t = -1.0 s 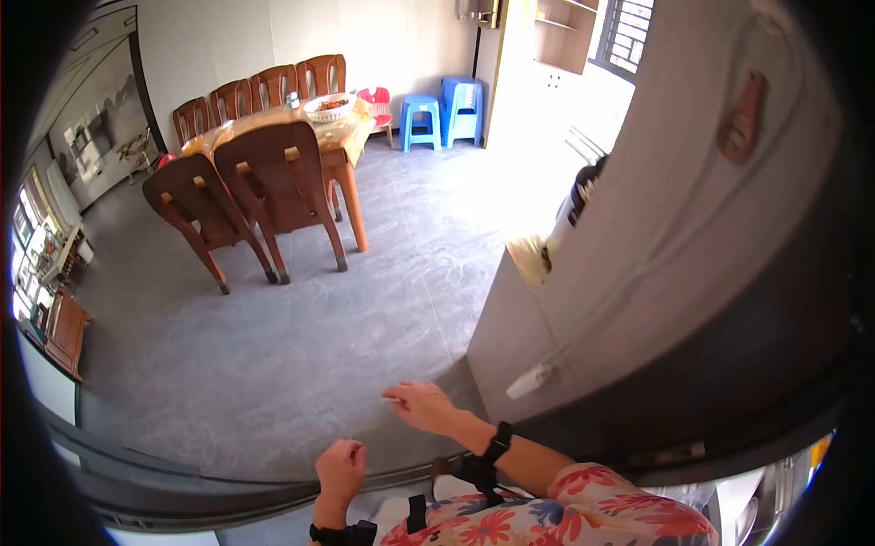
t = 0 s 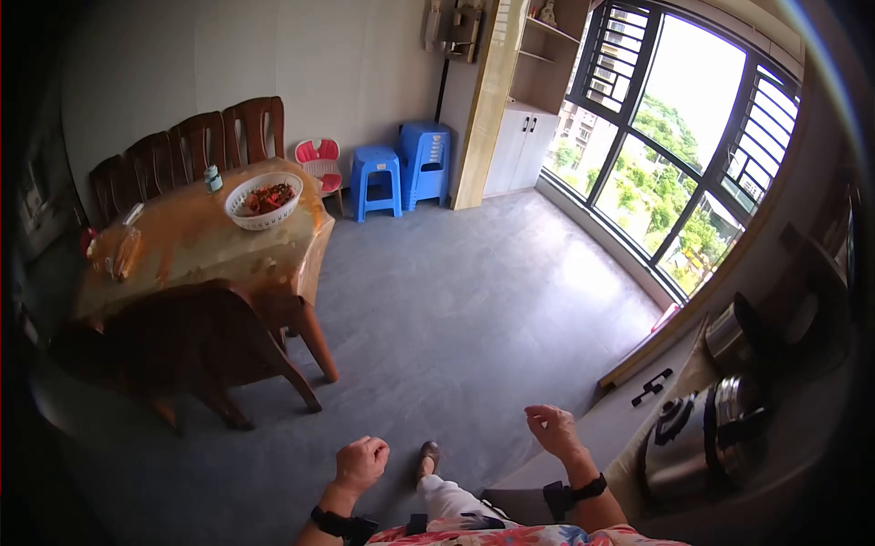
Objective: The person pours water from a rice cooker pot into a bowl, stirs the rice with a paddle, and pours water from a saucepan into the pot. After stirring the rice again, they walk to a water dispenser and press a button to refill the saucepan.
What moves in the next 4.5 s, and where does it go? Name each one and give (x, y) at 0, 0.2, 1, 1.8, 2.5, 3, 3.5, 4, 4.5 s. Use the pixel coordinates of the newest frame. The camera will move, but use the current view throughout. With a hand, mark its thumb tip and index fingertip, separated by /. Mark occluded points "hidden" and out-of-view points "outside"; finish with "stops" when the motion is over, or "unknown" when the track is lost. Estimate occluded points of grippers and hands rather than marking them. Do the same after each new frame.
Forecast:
left hand: (384, 448)/(383, 449) (375, 377)/(373, 377) (403, 198)/(402, 199) (390, 159)/(389, 160) (402, 126)/(401, 127) (401, 117)/(400, 118) (393, 113)/(392, 114) (397, 113)/(397, 114) (400, 113)/(400, 115)
right hand: (530, 417)/(526, 411) (519, 337)/(516, 333) (509, 202)/(507, 202) (473, 104)/(470, 103) (485, 49)/(483, 45) (469, 28)/(469, 22) (466, 24)/(467, 20) (471, 25)/(471, 20) (481, 25)/(480, 20)

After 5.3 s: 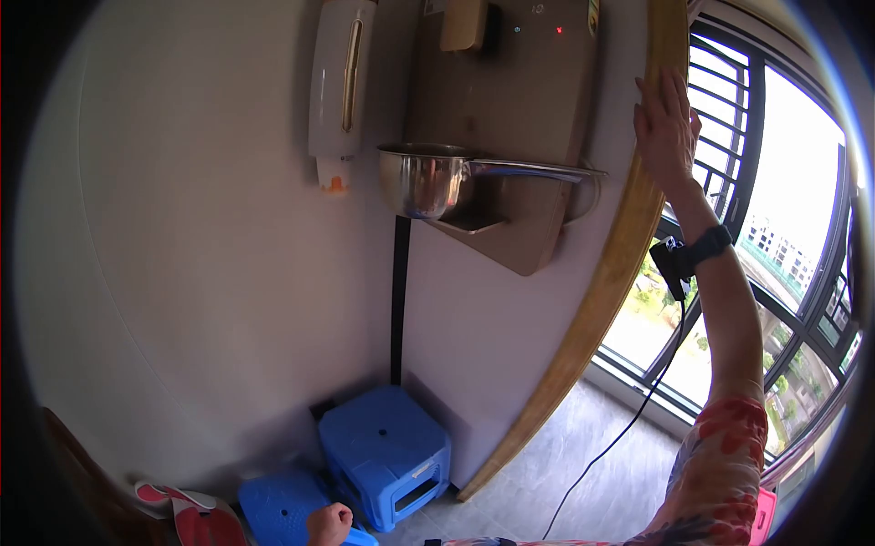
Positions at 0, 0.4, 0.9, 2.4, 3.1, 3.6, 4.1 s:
left hand: (348, 512)/(348, 512) (382, 526)/(380, 526) (384, 532)/(381, 533) stops

